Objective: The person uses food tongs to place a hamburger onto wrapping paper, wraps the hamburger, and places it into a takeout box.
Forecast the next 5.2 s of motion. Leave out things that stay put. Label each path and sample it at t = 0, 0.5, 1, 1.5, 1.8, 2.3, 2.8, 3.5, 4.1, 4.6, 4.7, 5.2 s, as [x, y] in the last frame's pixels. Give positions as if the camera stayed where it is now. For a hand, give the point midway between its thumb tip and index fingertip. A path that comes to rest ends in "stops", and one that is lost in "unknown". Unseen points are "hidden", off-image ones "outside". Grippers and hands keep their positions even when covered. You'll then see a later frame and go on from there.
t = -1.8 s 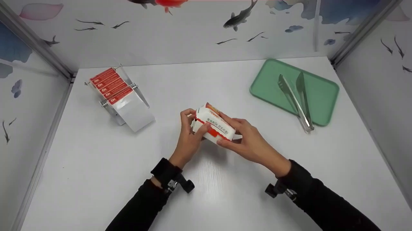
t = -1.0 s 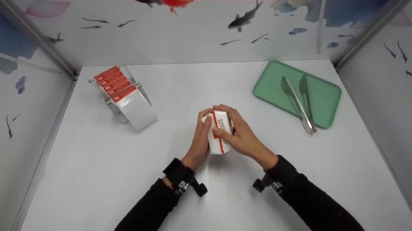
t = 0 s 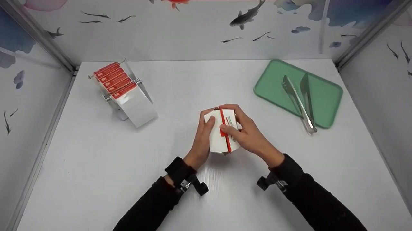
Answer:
red and white hamburger takeout box: [221, 130] [221, 132] [221, 133] [221, 133] [222, 134] [220, 133] [215, 128] [224, 134] [227, 128] [228, 128] stops
left hand: [219, 114] [219, 115] [217, 116] [218, 117] [218, 117] [216, 117] [208, 115] [221, 121] [219, 119] [221, 119] stops
right hand: [223, 118] [222, 120] [221, 119] [222, 120] [221, 121] [227, 118] [218, 126] [226, 132] [235, 122] [237, 122] stops

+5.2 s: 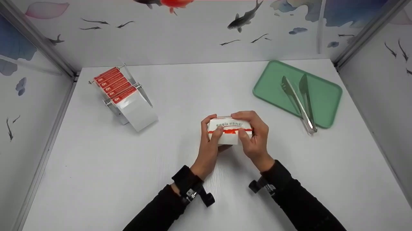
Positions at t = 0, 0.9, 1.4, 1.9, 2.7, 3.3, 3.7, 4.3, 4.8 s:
right hand: [239, 124] [238, 131] [239, 132] [240, 134] [251, 128] [250, 122] [246, 120] [249, 121] [252, 121]

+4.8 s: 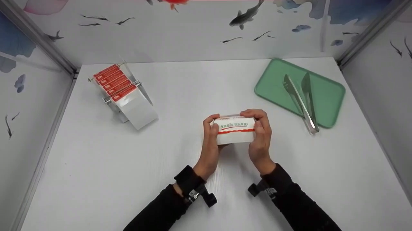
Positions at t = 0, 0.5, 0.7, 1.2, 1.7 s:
red and white hamburger takeout box: [234, 130] [227, 127] [223, 127] [221, 127] hidden
left hand: [222, 120] [217, 118] [215, 120] [216, 127] unknown
right hand: [253, 120] [247, 117] [240, 122] [239, 124] unknown

